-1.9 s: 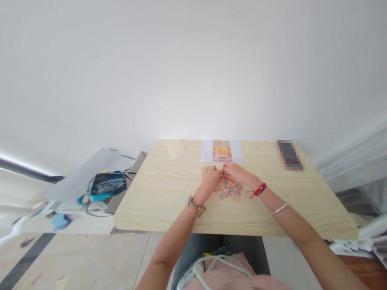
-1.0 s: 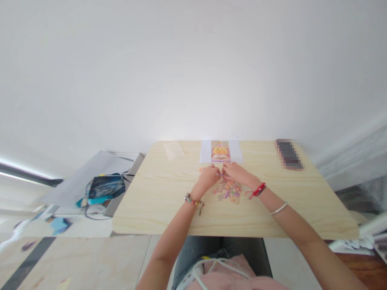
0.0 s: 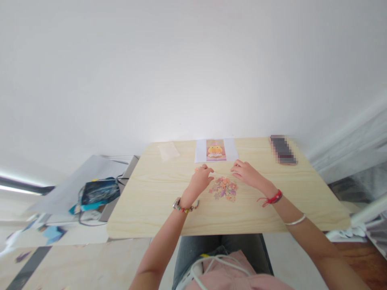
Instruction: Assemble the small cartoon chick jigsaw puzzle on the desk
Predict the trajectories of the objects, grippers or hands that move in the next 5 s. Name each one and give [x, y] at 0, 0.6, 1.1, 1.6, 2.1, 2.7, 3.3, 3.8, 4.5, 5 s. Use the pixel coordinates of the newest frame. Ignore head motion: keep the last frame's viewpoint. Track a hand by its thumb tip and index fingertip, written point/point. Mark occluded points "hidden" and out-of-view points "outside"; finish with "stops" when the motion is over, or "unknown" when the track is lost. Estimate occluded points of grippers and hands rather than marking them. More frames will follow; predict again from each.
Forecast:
small jigsaw piece: hidden hidden hidden hidden [221, 177] [222, 175] [201, 172] hidden hidden hidden
small jigsaw piece: hidden hidden hidden hidden hidden hidden hidden hidden [225, 167] [208, 171]
left hand: [212, 178]/[213, 172] [224, 178]/[225, 178] [222, 176]/[223, 173] [214, 180]/[215, 176] [220, 178]/[220, 177] [222, 178]/[221, 177] [198, 174]/[200, 172] [218, 177]/[220, 173] [223, 171]/[225, 167] [207, 175]/[208, 171]
right hand: [233, 174]/[232, 174] [230, 176]/[229, 178] [225, 171]/[225, 174] [225, 177]/[223, 178] [222, 178]/[222, 177] [223, 178]/[224, 177] [212, 171]/[211, 171] [233, 176]/[229, 174] [227, 166]/[227, 170] [212, 173]/[209, 172]

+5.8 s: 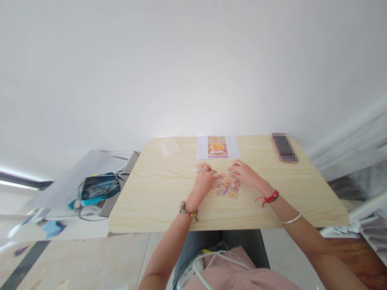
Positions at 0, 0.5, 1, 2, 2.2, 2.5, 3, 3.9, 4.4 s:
small jigsaw piece: hidden [230, 171] [229, 172] [234, 164] [238, 166] hidden hidden hidden hidden
small jigsaw piece: hidden hidden hidden hidden hidden hidden [229, 177] [237, 164] hidden
left hand: [216, 178]/[216, 174] [230, 173]/[230, 173] [226, 173]/[227, 176] [232, 167]/[232, 166] [219, 175]/[221, 170] [220, 177]/[221, 178] [226, 175]/[226, 180] [229, 167]/[229, 164] [216, 174]/[217, 172]
right hand: [233, 174]/[229, 173] [232, 170]/[231, 171] [232, 173]/[230, 174] [239, 166]/[239, 163] [239, 171]/[236, 168] [230, 176]/[226, 176] [230, 175]/[230, 176] [239, 165]/[239, 162] [225, 175]/[224, 174]

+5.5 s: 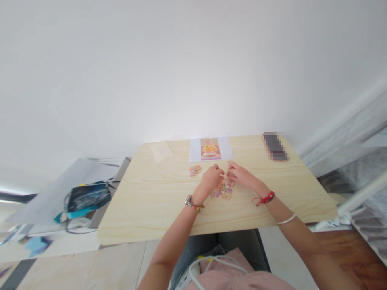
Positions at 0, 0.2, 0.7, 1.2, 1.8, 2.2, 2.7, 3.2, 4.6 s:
small jigsaw piece: hidden hidden [227, 177] [226, 170] [220, 171] [197, 170] [197, 171] hidden hidden
left hand: [222, 178]/[224, 175] [224, 179]/[225, 178] [224, 177]/[226, 179] [224, 172]/[223, 173] [218, 172]/[218, 174] [194, 172]/[195, 174] [195, 173]/[196, 172] [209, 180]/[209, 181] [208, 183]/[209, 181]
right hand: [228, 177]/[227, 179] [228, 176]/[228, 179] [228, 179]/[228, 180] [228, 170]/[227, 174] [224, 170]/[224, 174] [200, 171]/[202, 173] [210, 171]/[209, 172] [213, 180]/[211, 180] [212, 180]/[211, 182]

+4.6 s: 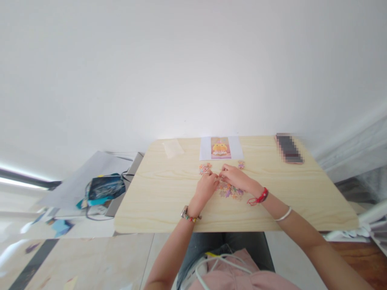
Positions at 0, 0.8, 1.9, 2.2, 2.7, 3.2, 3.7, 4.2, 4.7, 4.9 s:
small jigsaw piece: [220, 177] [227, 174] [243, 167] hidden hidden hidden hidden hidden hidden hidden
small jigsaw piece: hidden hidden hidden hidden [224, 175] [224, 170] [228, 170] [242, 166] hidden hidden
left hand: [217, 181]/[218, 179] [225, 178]/[225, 174] [226, 173]/[227, 166] [216, 178]/[217, 174] [221, 176]/[223, 176] [223, 175]/[223, 172] [225, 174]/[226, 171] [232, 172]/[233, 166] [215, 179]/[217, 175] [218, 179]/[219, 177]
right hand: [221, 178]/[221, 180] [229, 172]/[228, 175] [247, 170]/[244, 168] [232, 178]/[229, 176] [227, 174]/[228, 178] [228, 172]/[226, 169] [231, 173]/[229, 172] [243, 165]/[242, 165] [231, 178]/[228, 177] [226, 178]/[225, 179]

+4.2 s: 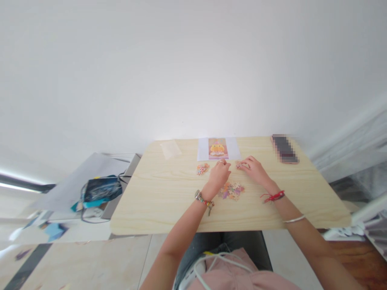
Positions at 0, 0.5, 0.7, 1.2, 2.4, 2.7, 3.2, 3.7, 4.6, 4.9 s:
small jigsaw piece: hidden hidden hidden hidden hidden [216, 177] [220, 168] [219, 172] [199, 174] hidden
left hand: [229, 172]/[230, 167] [212, 180]/[215, 176] [216, 180]/[217, 178] [220, 180]/[221, 178] [210, 178]/[211, 175] [214, 178]/[215, 178] [219, 172]/[219, 169] [216, 176]/[217, 173] [200, 176]/[202, 171] [210, 188]/[210, 184]
right hand: [241, 166]/[239, 165] [229, 178]/[226, 178] [224, 179]/[223, 180] [225, 177]/[224, 178] [224, 177]/[222, 175] [219, 176]/[219, 178] [222, 169]/[222, 172] [222, 171]/[221, 173] [212, 172]/[211, 173] [219, 183]/[217, 184]

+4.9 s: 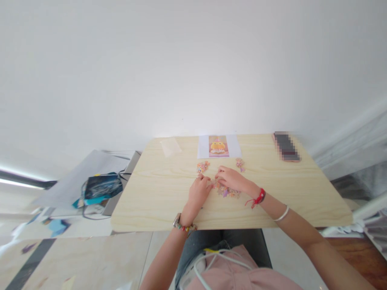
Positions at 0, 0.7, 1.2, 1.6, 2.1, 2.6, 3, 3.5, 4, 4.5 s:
small jigsaw piece: hidden hidden [214, 179] [218, 174] [243, 169] hidden hidden hidden hidden hidden
small jigsaw piece: hidden hidden hidden hidden hidden hidden [233, 179] [233, 174] [235, 173] [206, 166]
left hand: [210, 186]/[211, 182] [211, 180]/[210, 179] [212, 180]/[211, 179] [216, 176]/[214, 174] [242, 172]/[240, 169] [216, 180]/[217, 177] [228, 182]/[230, 179] [229, 176]/[230, 176] [232, 175]/[232, 175] [202, 168]/[203, 168]
right hand: [219, 181]/[217, 182] [215, 178]/[216, 179] [215, 179]/[217, 178] [221, 174]/[220, 175] [246, 170]/[245, 172] [239, 183]/[236, 184] [236, 177]/[236, 182] [236, 172]/[236, 177] [239, 175]/[238, 175] [209, 166]/[209, 168]

